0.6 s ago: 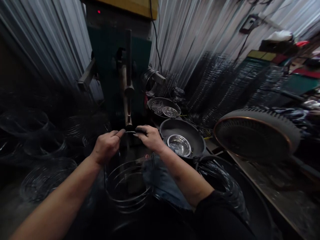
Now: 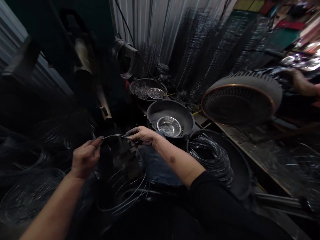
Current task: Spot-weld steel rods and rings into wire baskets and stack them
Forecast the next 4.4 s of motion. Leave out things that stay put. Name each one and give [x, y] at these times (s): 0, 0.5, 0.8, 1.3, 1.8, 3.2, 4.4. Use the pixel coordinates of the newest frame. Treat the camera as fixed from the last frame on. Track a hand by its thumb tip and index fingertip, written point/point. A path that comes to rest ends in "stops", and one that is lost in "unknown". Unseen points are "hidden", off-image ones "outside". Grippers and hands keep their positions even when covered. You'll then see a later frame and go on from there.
wire basket with hoop handle: [122, 179] [127, 181] [128, 184] [125, 186] [122, 188] [119, 159] [121, 158]
left hand: [101, 144]/[104, 142] [108, 146]/[109, 141] [108, 147]/[112, 141] [108, 148]/[113, 142] [106, 149]/[111, 144] [94, 117]/[100, 117] [99, 116]/[100, 117]
right hand: [126, 139]/[126, 136] [132, 142]/[131, 138] [137, 146]/[133, 141] [131, 146]/[127, 139] [123, 145]/[119, 144] [110, 111]/[110, 113] [107, 111]/[108, 112]

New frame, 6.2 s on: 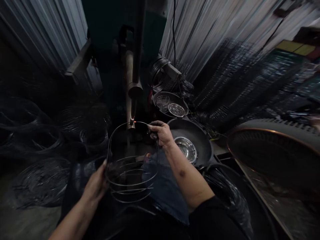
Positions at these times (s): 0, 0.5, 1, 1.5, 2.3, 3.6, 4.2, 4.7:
wire basket with hoop handle: [131, 168] [132, 164] [133, 161] [134, 157] [117, 152] [116, 134] [117, 130] [116, 131]
short steel rod: hidden hidden hidden hidden [133, 146] [133, 130] [133, 123] [133, 123]
right hand: [149, 126]/[152, 125] [164, 143]/[165, 139] [179, 144]/[180, 144] unknown

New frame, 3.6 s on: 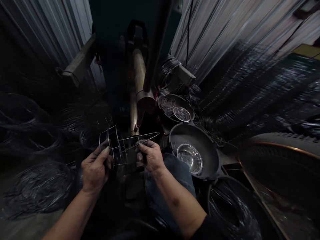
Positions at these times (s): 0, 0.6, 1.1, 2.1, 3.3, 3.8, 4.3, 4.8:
wire basket with hoop handle: [119, 145] [119, 140] [119, 140] [116, 140] [115, 142] [116, 142] [115, 145] [117, 159]
short steel rod: [138, 141] [138, 132] [139, 132] hidden hidden hidden hidden hidden
left hand: [108, 147]/[108, 142] [110, 138]/[111, 134] [111, 136]/[111, 132] [109, 134]/[108, 131] [106, 135]/[107, 135] [108, 134]/[110, 134] [108, 135]/[108, 134] [106, 149]/[108, 150]
right hand: [139, 143]/[139, 144] [139, 134]/[139, 136] [139, 133]/[139, 134] [126, 160]/[123, 159] [125, 161]/[123, 158] [127, 160]/[125, 157] [126, 162]/[124, 159] [124, 179]/[123, 176]

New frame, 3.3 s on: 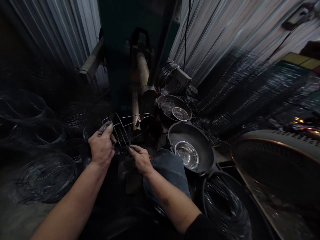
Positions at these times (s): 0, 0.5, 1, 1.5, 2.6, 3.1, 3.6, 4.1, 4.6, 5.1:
wire basket with hoop handle: [120, 132] [121, 132] [120, 135] [122, 145] [125, 157] [123, 154] [115, 155] [122, 160] [130, 154] [125, 140]
short steel rod: hidden hidden hidden hidden hidden hidden [139, 146] [139, 146] [144, 149] [142, 137]
left hand: [113, 125]/[113, 126] [115, 124]/[116, 125] [115, 125]/[114, 125] [114, 136]/[115, 139] [127, 170]/[127, 159] [116, 151]/[112, 150] [110, 163]/[106, 156] [108, 160]/[101, 150] [135, 155]/[136, 147] [134, 143]/[136, 134]
right hand: [129, 149]/[126, 148] [130, 148]/[128, 147] [129, 151]/[127, 149] [129, 162]/[127, 161] [181, 158]/[181, 158] [165, 155]/[162, 154] [141, 147]/[140, 149] [141, 148]/[141, 150] [145, 151]/[144, 152] [142, 139]/[142, 141]

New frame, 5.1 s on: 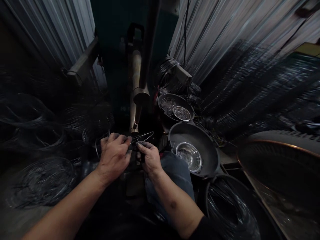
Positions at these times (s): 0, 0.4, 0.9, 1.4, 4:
wire basket with hoop handle: [119, 145] [117, 138] [116, 136] [115, 138] [125, 197]
short steel rod: [138, 141] [137, 132] [136, 128] hidden hidden
left hand: [129, 148]/[131, 138] [129, 138]/[132, 131] [128, 133]/[131, 129] [128, 129]/[129, 127] [14, 205]/[16, 203]
right hand: [138, 144]/[138, 146] [137, 135]/[137, 135] [135, 129]/[138, 131] [124, 148]/[124, 144] [138, 194]/[134, 195]

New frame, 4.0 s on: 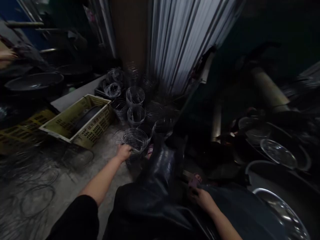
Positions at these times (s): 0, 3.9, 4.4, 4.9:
wire basket with hoop handle: [179, 187] hidden hidden [194, 169]
round wire basket: [135, 140] [108, 143] [138, 142] [139, 140]
left hand: [133, 141]/[132, 141] [104, 156]/[99, 154] [130, 148]/[134, 149] [139, 141]/[137, 140]

